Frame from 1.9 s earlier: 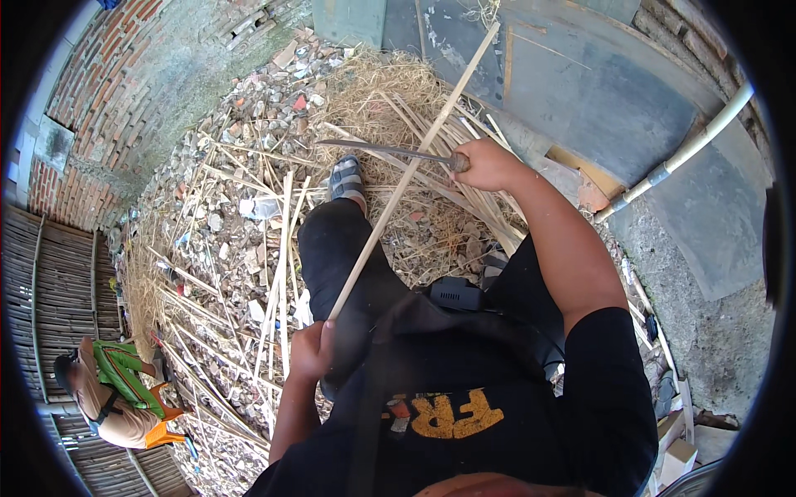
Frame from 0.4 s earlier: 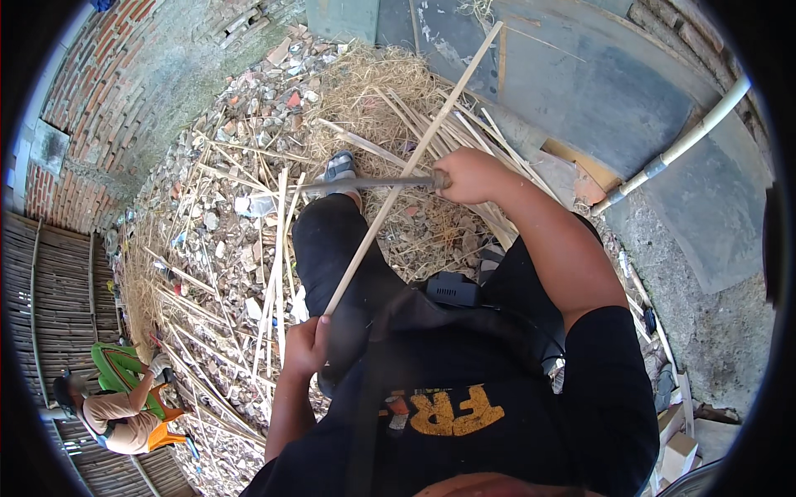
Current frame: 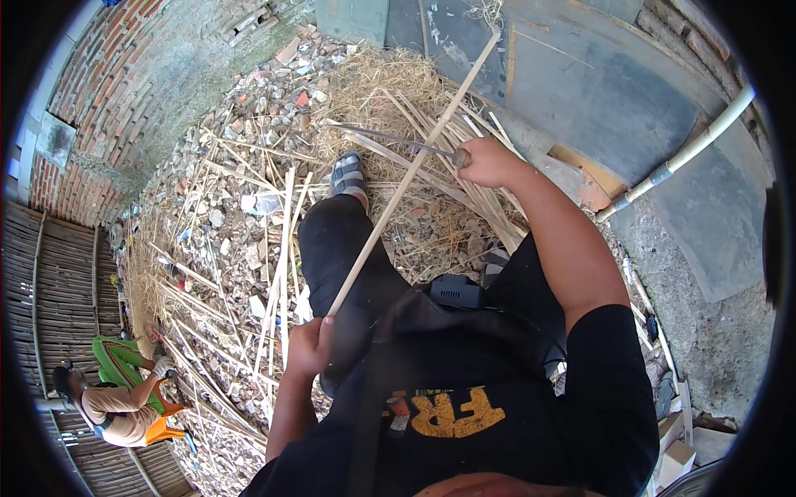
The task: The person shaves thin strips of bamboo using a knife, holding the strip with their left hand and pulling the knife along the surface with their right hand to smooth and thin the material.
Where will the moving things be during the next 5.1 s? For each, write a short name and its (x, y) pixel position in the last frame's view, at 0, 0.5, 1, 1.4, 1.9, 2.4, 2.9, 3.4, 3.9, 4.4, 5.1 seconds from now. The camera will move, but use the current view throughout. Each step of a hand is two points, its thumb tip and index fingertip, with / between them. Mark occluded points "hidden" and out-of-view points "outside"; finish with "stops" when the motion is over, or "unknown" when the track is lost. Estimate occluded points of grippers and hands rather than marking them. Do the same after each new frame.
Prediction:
long knife with wooden handle: (400, 140) (412, 142) (413, 142) (374, 204) (373, 203) (390, 175) (398, 149) (404, 138) (380, 184) (374, 205) (384, 165)
right hand: (460, 175)/(461, 166) (453, 179)/(459, 170) (456, 179)/(461, 171) (451, 198)/(453, 187) (450, 199)/(452, 192) (450, 193)/(453, 183) (456, 180)/(461, 170) (454, 174)/(462, 167) (448, 198)/(453, 189) (442, 208)/(445, 195) (451, 189)/(455, 180)

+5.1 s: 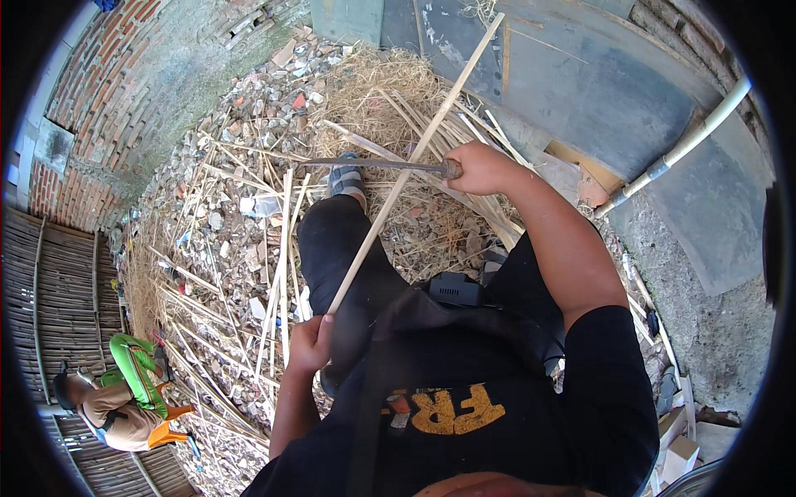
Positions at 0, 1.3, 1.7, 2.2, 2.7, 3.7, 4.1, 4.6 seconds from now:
long knife with wooden handle: (383, 164) (382, 163) (382, 161) (383, 161) (381, 183) (407, 154) (379, 194) (397, 138)
right hand: (450, 187)/(453, 178) (449, 186)/(454, 177) (449, 187)/(456, 179) (449, 186)/(455, 179) (455, 191)/(456, 180) (456, 178)/(456, 171) (456, 194)/(453, 183) (458, 170)/(463, 157)

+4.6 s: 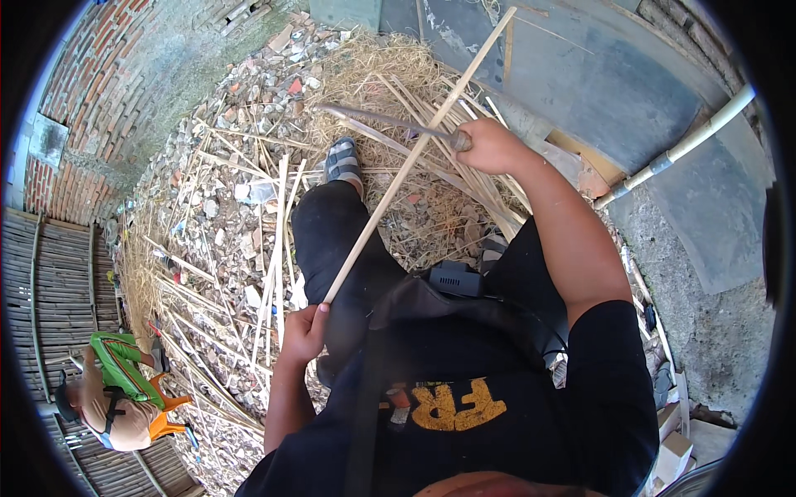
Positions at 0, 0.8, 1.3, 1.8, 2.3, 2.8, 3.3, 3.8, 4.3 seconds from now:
long bamboo strip: (415, 153) (421, 149) (417, 154) (421, 140) (412, 149) (413, 153) (393, 142) stops
long knife with wooden handle: (396, 123) (399, 129) (399, 138) (410, 111) (396, 128) (419, 111) (377, 142) (384, 152) (383, 152)
right hand: (458, 157)/(463, 143) (462, 161)/(463, 142) (472, 154)/(471, 141) (470, 147)/(469, 136) (459, 160)/(460, 147) (467, 143)/(470, 134) (446, 168)/(445, 155) (463, 165)/(455, 155) (455, 172)/(449, 157)

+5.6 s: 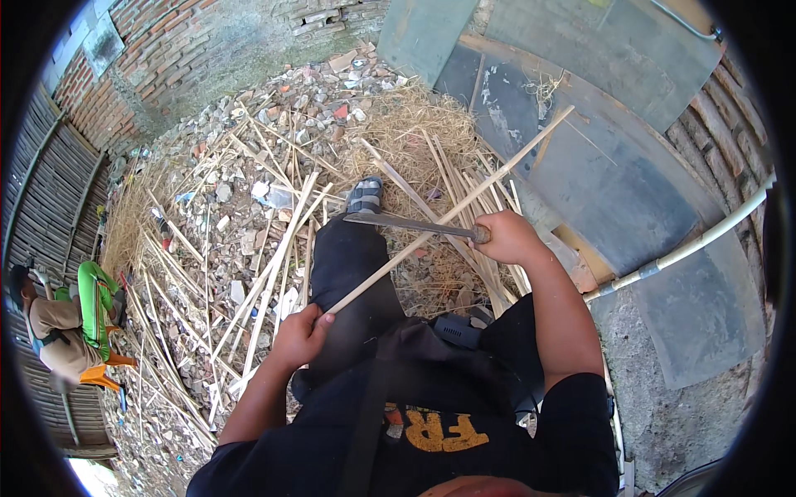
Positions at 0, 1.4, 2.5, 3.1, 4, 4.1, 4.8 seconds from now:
long knife with wooden handle: (417, 225) (414, 223) (431, 204) (410, 235) (396, 237) (423, 221) (417, 204)

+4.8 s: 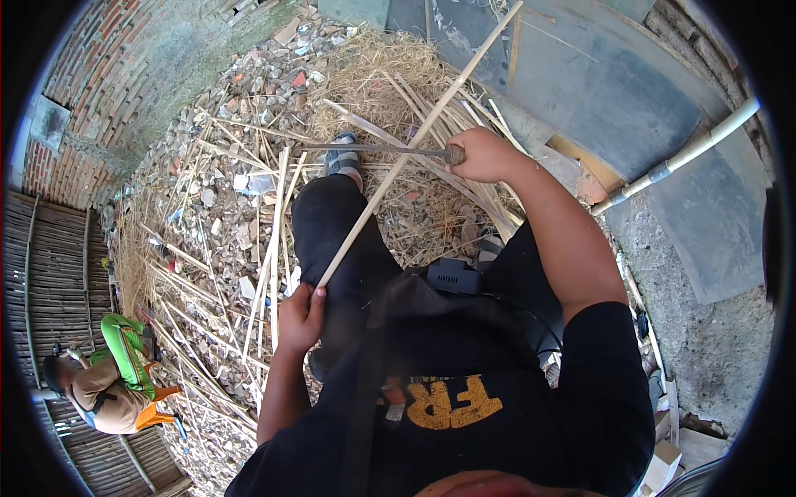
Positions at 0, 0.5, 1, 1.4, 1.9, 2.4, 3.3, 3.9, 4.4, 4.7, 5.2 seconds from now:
long knife with wooden handle: (383, 149) (376, 171) (384, 142) (372, 163) (376, 162) (378, 162) (379, 164) (374, 174) (376, 177) (373, 189) (369, 197)

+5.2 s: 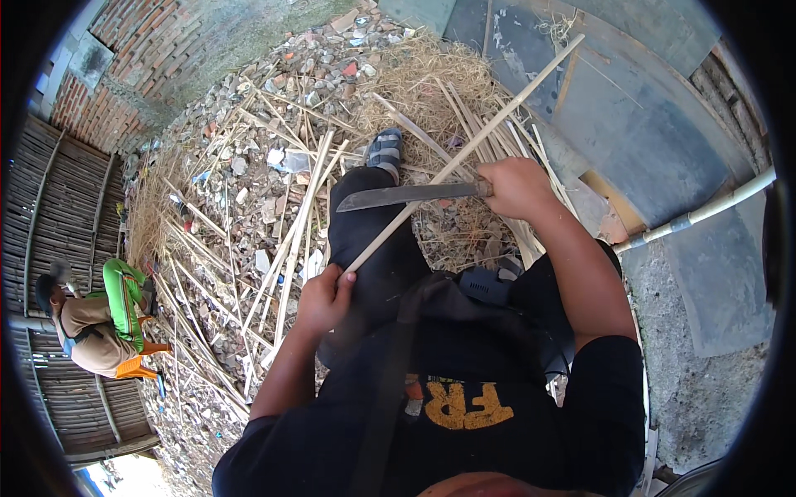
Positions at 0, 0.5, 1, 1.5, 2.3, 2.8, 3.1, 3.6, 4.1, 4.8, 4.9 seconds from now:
long bamboo strip: (464, 154) (468, 158) (459, 147) (461, 151) (465, 153) (467, 146) (467, 137) (463, 153) (461, 141) (457, 144) (459, 138)
long knife with wooden handle: (414, 194) (412, 189) (440, 147) (445, 144) (420, 170) (414, 180) (453, 128) (478, 120) (463, 121) (424, 166) (452, 129)
right hand: (493, 193)/(497, 184) (493, 192)/(493, 185) (493, 183)/(499, 178) (504, 178)/(503, 173) (498, 186)/(502, 178) (492, 190)/(497, 181) (510, 170)/(513, 167) (513, 166)/(515, 158) (507, 173)/(508, 166) (497, 180)/(497, 172) (504, 172)/(504, 167)

